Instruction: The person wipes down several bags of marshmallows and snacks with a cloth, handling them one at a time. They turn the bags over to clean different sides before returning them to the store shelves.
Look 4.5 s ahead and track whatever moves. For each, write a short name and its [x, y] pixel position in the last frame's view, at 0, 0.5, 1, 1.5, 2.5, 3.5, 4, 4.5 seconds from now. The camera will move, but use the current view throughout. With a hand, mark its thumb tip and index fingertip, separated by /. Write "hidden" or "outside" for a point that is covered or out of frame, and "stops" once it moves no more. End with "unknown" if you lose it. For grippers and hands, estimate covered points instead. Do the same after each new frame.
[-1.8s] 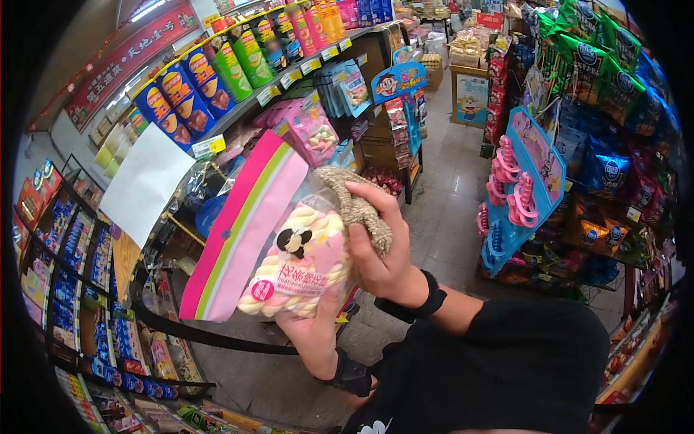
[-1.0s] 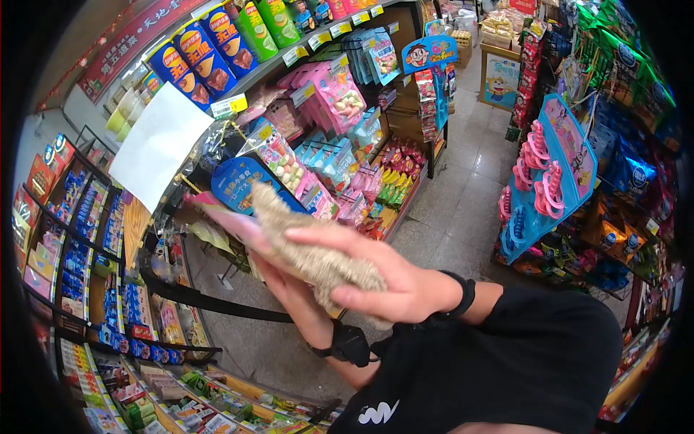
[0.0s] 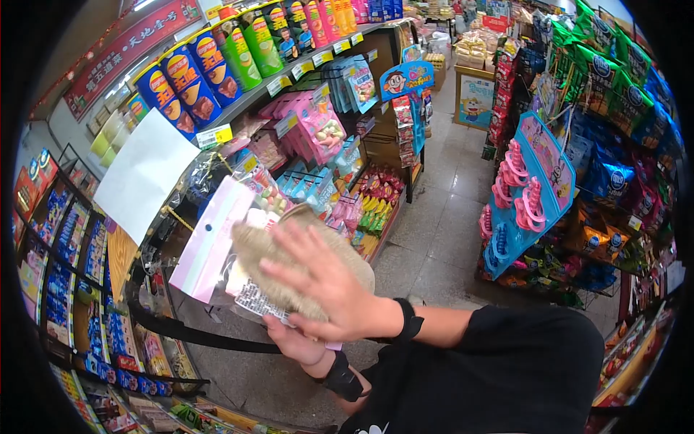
pink-topped bag of twisted marshmallows: [241, 258] [263, 265] [265, 236] [262, 259] [397, 193] [413, 151] [421, 133] [414, 138]
beige cleaning cloth: [301, 266] [302, 236] [317, 280] [302, 315] [414, 261] [446, 162] [451, 142] [441, 143]
left hand: [260, 322]/[263, 281] [268, 335]/[266, 280] [290, 348]/[271, 299] [279, 326]/[277, 282] [411, 206]/[385, 182] [290, 164]/[272, 165] [264, 160]/[256, 161] [267, 152]/[261, 151]
right hand: [295, 315]/[268, 258] [320, 291]/[291, 230] [326, 344]/[274, 304] [321, 369]/[273, 337] [405, 206]/[388, 208] [435, 157]/[429, 146] [440, 143]/[438, 132] [432, 146]/[431, 137]

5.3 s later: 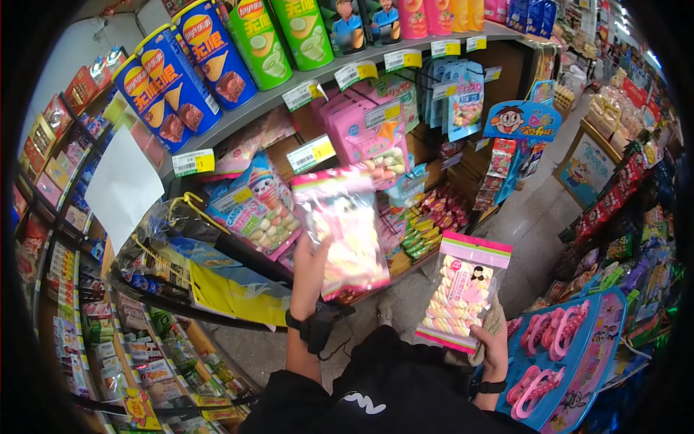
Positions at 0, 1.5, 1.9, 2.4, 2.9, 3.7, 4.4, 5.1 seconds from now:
pink-topped bag of twisted marshmallows: [464, 293] [326, 199] [326, 199] [333, 199] [332, 194] [315, 179] [308, 164] [298, 154]
pink-topped bag of twisted marshmallows: [342, 231] [313, 337] hidden hidden hidden hidden hidden [317, 339]
beige cleaning cloth: [490, 325] [367, 205] [364, 203] [371, 198] [365, 198] [329, 239] [340, 212] [307, 184]
left hand: [329, 242]/[328, 232] [315, 354]/[313, 360] [321, 348]/[316, 353] [325, 347]/[322, 352] [323, 355]/[323, 355] stops
right hand: [472, 328]/[486, 296] [354, 216]/[363, 192] [350, 213]/[359, 188] [356, 209]/[365, 187] [350, 203]/[359, 183] [334, 199]/[337, 199] [339, 196]/[344, 198] [303, 188]/[304, 171]

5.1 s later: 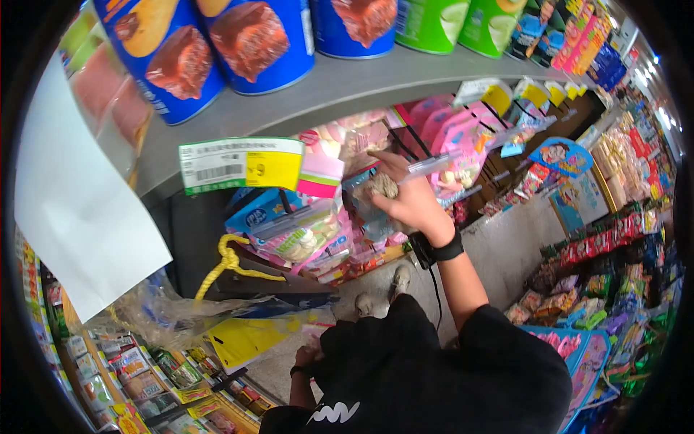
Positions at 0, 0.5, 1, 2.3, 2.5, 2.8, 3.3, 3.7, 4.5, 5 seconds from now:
pink-topped bag of twisted marshmallows: [367, 141] [352, 139] [375, 141] hidden hidden hidden hidden hidden hidden hidden
pink-topped bag of twisted marshmallows: [314, 334] [328, 327] [356, 325] [373, 335] [382, 333] [390, 312] [390, 294] [392, 289] [402, 281] [403, 283]
beige cleaning cloth: [383, 193] [359, 150] [418, 275] [382, 330] [391, 329] [400, 313] [400, 294] [402, 289] [415, 285] [416, 287]
left hand: [324, 352]/[316, 352] [324, 343]/[317, 341] [340, 348]/[335, 346] [375, 340]/[374, 341] [383, 337]/[382, 341] [379, 312]/[381, 314] [368, 288]/[367, 282] [370, 284]/[370, 277] [368, 281]/[364, 275] [367, 287]/[367, 276]
right hand: [378, 198]/[380, 172] [357, 165]/[359, 139] [407, 276]/[402, 267] [390, 325]/[386, 332] [396, 325]/[393, 331] [406, 307]/[402, 313] [406, 288]/[403, 293] [406, 282]/[405, 287] [421, 277]/[416, 280] [422, 280]/[418, 283]

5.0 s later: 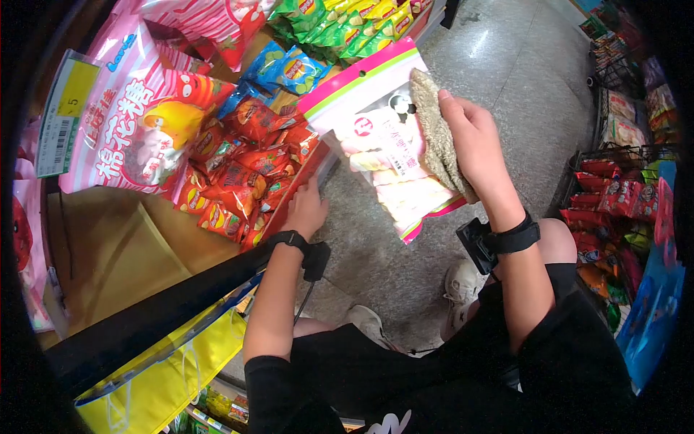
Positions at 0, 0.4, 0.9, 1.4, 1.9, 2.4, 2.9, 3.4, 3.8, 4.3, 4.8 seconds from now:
pink-topped bag of twisted marshmallows: [385, 141] [382, 154] [371, 238] [378, 269] [357, 209] [285, 178] [302, 161] [293, 175] [295, 185] [289, 187] [298, 208]
beige cleaning cloth: [437, 132] [436, 146] [364, 165] [384, 220] [375, 155] [379, 248] [372, 224] [361, 229] [340, 218] [356, 237] [331, 212]
left hand: [325, 201]/[313, 177] [333, 175]/[332, 165] [342, 236]/[376, 215] [325, 241]/[383, 211] [367, 229]/[351, 204] [301, 229]/[306, 204] [282, 256]/[286, 220] [288, 242]/[295, 215] [298, 242]/[305, 218] [282, 247]/[303, 212] [276, 238]/[289, 218]
right hand: [443, 94]/[436, 116] [445, 108]/[437, 126] [388, 152]/[385, 152] [345, 195]/[355, 191] [400, 136]/[399, 135] [335, 305]/[309, 266] [332, 283]/[312, 219] [333, 261]/[337, 189] [333, 260]/[320, 191] [322, 294]/[298, 237] [334, 224]/[341, 168]

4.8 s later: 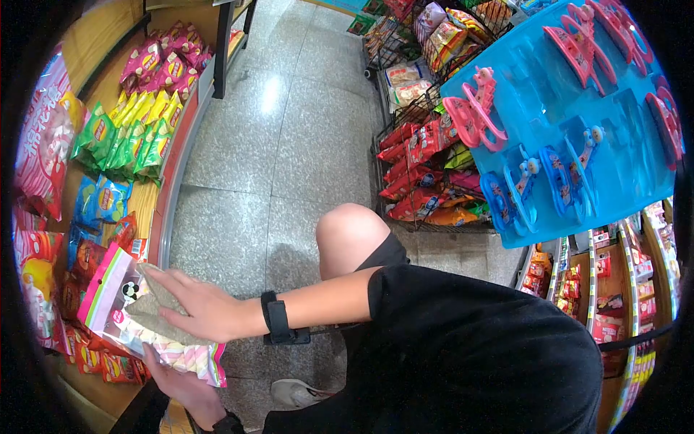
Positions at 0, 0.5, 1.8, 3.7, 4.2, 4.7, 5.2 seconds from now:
pink-topped bag of twisted marshmallows: [146, 320] [153, 326] [144, 320] hidden hidden hidden [110, 310]
beige cleaning cloth: [163, 309] [163, 293] [190, 315] hidden hidden hidden [156, 316]
right hand: [169, 318]/[152, 271] [166, 286]/[163, 263] [172, 325]/[152, 277] unknown

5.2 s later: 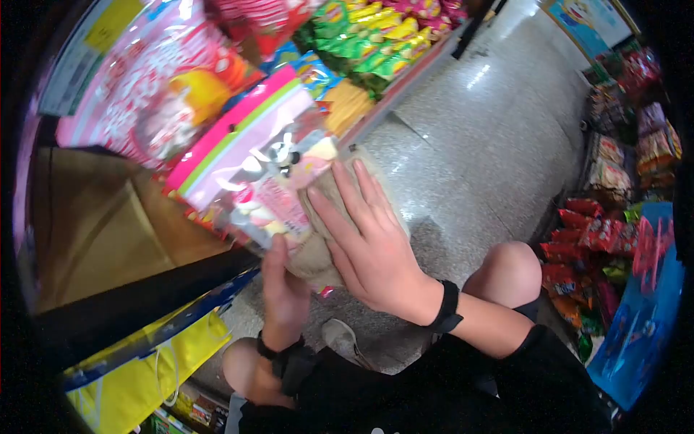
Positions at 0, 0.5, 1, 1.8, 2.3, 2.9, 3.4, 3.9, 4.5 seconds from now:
pink-topped bag of twisted marshmallows: [271, 179] [277, 190] [296, 194] [349, 242] [359, 241] [319, 229] [311, 201] [339, 216] [319, 207]
beige cleaning cloth: [342, 228] [332, 224] [337, 240] [397, 208] [399, 204] [358, 233] [323, 282] [366, 256] [364, 228]
left hand: [276, 244]/[292, 215] [271, 235]/[297, 208] [288, 236]/[318, 221] [333, 257]/[352, 267] [347, 251]/[363, 268] [292, 238]/[329, 222] [328, 244]/[332, 223] [342, 249]/[313, 218] [322, 234]/[316, 217]
right hand: [341, 241]/[317, 190] [327, 243]/[310, 190] [322, 259]/[295, 216] [409, 155]/[386, 167] [413, 160]/[394, 168] [367, 206]/[365, 186] [326, 259]/[324, 229] [360, 228]/[357, 215] [363, 195]/[353, 184]

